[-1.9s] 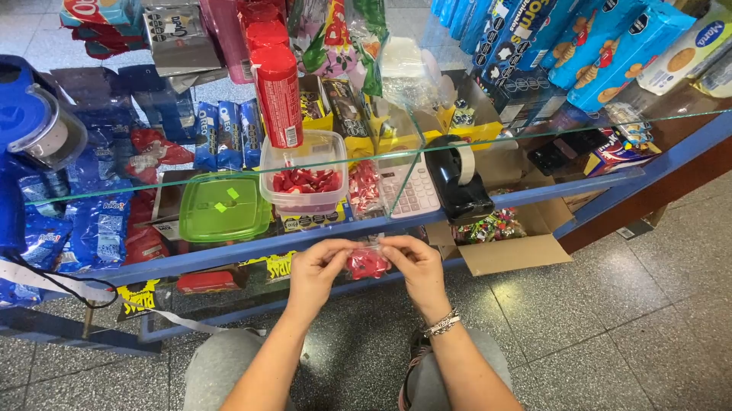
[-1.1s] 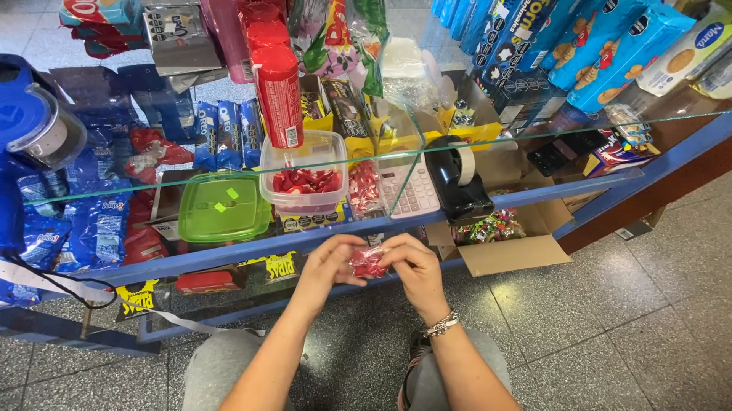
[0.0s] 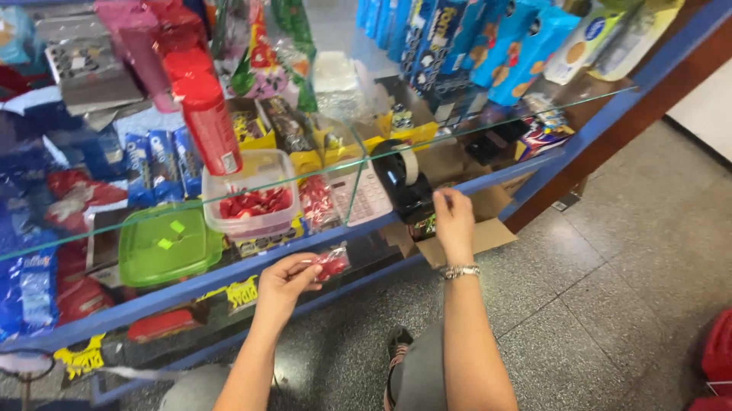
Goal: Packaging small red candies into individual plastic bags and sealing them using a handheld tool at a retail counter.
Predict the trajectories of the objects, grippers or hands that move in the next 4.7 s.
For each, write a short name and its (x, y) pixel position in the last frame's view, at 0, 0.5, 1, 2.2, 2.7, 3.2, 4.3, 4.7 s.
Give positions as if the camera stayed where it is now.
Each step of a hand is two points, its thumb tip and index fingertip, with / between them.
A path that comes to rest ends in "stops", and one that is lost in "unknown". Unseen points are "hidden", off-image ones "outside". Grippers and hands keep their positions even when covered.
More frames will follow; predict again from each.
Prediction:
small clear bag of red candies: (331, 264) (327, 260) (329, 260) (332, 260) (326, 254) (317, 244) (317, 249) (317, 265)
piece of clear tape: hidden hidden (430, 199) (432, 202) (413, 221) (319, 251) hidden hidden
left hand: (319, 268)/(317, 256) (315, 266)/(314, 254) (319, 267)/(317, 254) (318, 267)/(320, 254) (314, 259)/(310, 247) (308, 255)/(303, 244) (311, 255)/(307, 247) (316, 257)/(315, 255)
right hand: (437, 193)/(439, 192) (435, 186)/(433, 196) (435, 204)/(435, 211) (439, 205)/(438, 211) (414, 207)/(423, 177) (318, 258)/(330, 234) (313, 257)/(320, 251) (320, 247)/(320, 261)

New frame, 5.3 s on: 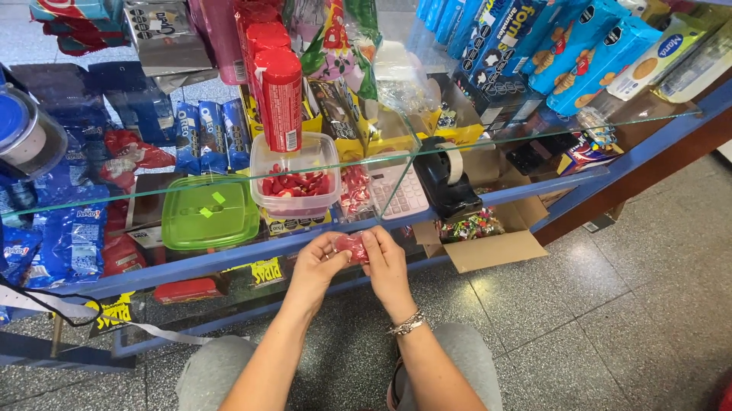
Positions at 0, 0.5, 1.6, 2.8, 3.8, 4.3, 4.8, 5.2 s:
small clear bag of red candies: (352, 248) (354, 243) (324, 200) (335, 199) hidden hidden hidden hidden
clear plastic tub of red candies: (295, 176) (295, 176) (262, 166) stops
left hand: (353, 252)/(351, 240) (348, 249)/(347, 238) (288, 215)/(283, 209) (322, 225)/(327, 209) (328, 253)/(330, 266) (326, 263)/(328, 280) stops
right hand: (368, 233)/(358, 251) (359, 251)/(359, 244) (332, 200)/(332, 189) (355, 213)/(360, 197) (364, 230)/(361, 216) (414, 111)/(420, 107) (424, 95)/(421, 87) (405, 88)/(398, 76)

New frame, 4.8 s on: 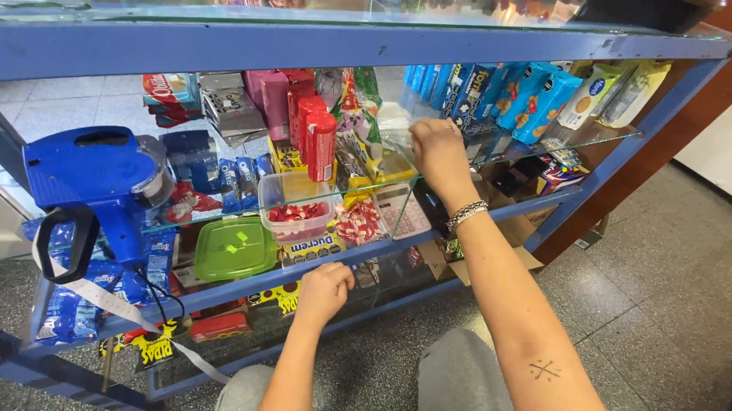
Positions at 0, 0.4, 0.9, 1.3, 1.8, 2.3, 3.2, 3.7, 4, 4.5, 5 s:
small clear plastic bag: hidden hidden hidden (410, 160) (379, 252) (369, 271) (372, 272) (373, 269) (372, 268) (371, 269) (378, 266)
left hand: (343, 277)/(347, 290) (344, 278)/(348, 290) (340, 277)/(347, 289) (336, 277)/(345, 287) (365, 276)/(355, 241) (355, 271)/(359, 267) (365, 271)/(366, 277) (367, 275)/(365, 279) (363, 272)/(367, 269) stops
right hand: (414, 137)/(411, 132) (398, 134)/(392, 126) (394, 132)/(396, 132) (408, 174)/(411, 167) (402, 246)/(401, 237) (382, 271)/(374, 267) (383, 269)/(385, 275) (390, 269)/(388, 270) (383, 270)/(383, 268) (384, 270)/(385, 271) (388, 269)/(385, 267)

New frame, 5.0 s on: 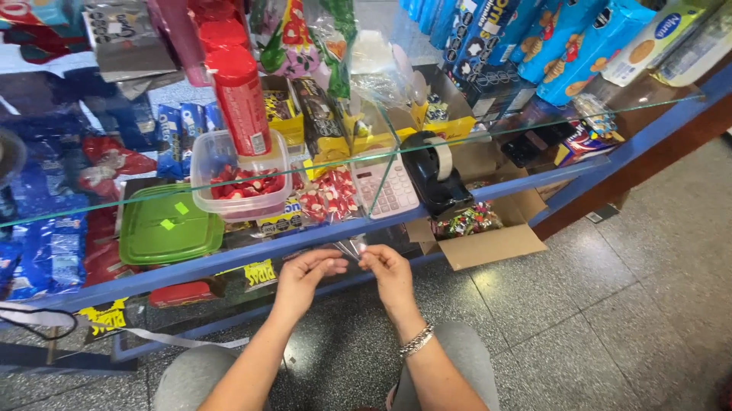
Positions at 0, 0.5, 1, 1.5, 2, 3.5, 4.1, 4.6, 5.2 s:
small clear plastic bag: (351, 250) (346, 257) (344, 261) (344, 259) (347, 261) (357, 280) (363, 302) (362, 302) (365, 312)
left hand: (334, 260)/(342, 253) (337, 259)/(339, 255) (331, 257)/(334, 253) (327, 254)/(332, 257) (339, 262)/(332, 248) (342, 274)/(349, 270) (347, 277)/(352, 277) (342, 280)/(343, 285) (353, 305)/(355, 314)
right hand: (364, 255)/(360, 251) (361, 251)/(361, 247) (357, 258)/(357, 252) (360, 253)/(359, 251) (356, 257)/(361, 260) (358, 273)/(357, 259) (357, 284)/(351, 269) (362, 284)/(367, 284) (374, 293)/(374, 291)

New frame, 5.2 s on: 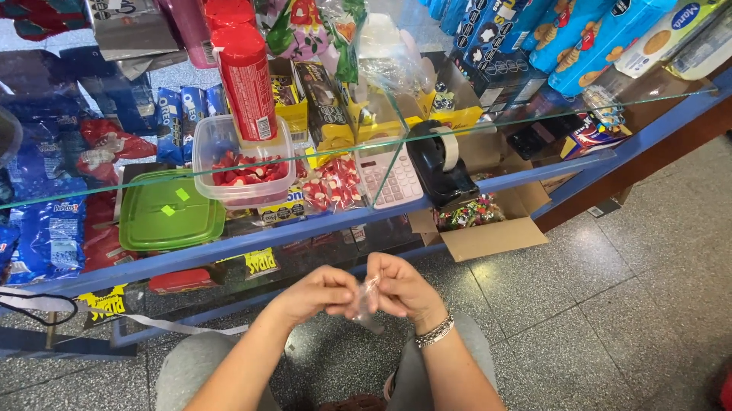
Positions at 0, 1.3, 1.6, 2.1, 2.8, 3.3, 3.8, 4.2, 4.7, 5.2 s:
small clear plastic bag: (366, 304) (352, 315) (349, 279) (352, 259) (325, 257) (325, 252) (325, 255) (328, 253) (328, 252) (326, 260)
handful of red candies: hidden hidden hidden hidden hidden hidden hidden (255, 151) (264, 167) (299, 237)
left hand: (354, 296)/(355, 305) (359, 296)/(355, 305) (344, 292)/(339, 288) (342, 275)/(346, 266) (247, 178)/(260, 176) (251, 156)/(243, 149) (250, 183)/(262, 176) (260, 163)/(248, 148) (269, 178)/(277, 171) (294, 241)/(304, 225)
right hand: (376, 284)/(375, 282) (358, 301)/(361, 316) (349, 293)/(352, 292) (360, 270)/(354, 268) (343, 259)/(334, 259) (341, 250)/(330, 251) (342, 253)/(332, 254) (345, 251)/(334, 250) (345, 251)/(334, 250) (340, 256)/(330, 254)

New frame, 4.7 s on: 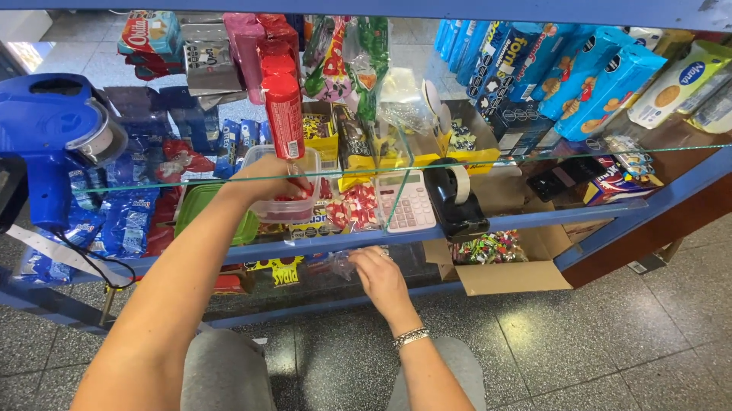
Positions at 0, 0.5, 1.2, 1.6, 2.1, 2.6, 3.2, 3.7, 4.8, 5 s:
small clear plastic bag: (342, 265) (339, 271) (340, 275) (340, 277) (357, 274) (364, 263) (354, 270) (362, 262) (356, 262) (357, 266)
handful of red candies: (297, 186) (317, 245) (335, 261) (338, 270) (361, 284) (361, 271) (346, 282) (360, 269) stops
left hand: (300, 196)/(308, 191) (312, 248)/(322, 235) (329, 261)/(332, 255) (334, 259)/(340, 250) (348, 272)/(352, 276) (354, 265)/(357, 261) (349, 261)/(341, 237) (350, 271)/(348, 264) (352, 272)/(352, 262) (359, 276)/(357, 262)
right hand: (357, 265)/(348, 263) (352, 269)/(344, 266) (351, 269)/(343, 268) (348, 270)/(340, 271) (368, 258)/(363, 260) (391, 249)/(363, 245) (349, 275)/(346, 270) (354, 273)/(365, 249) (360, 274)/(364, 255) (362, 273)/(365, 258)

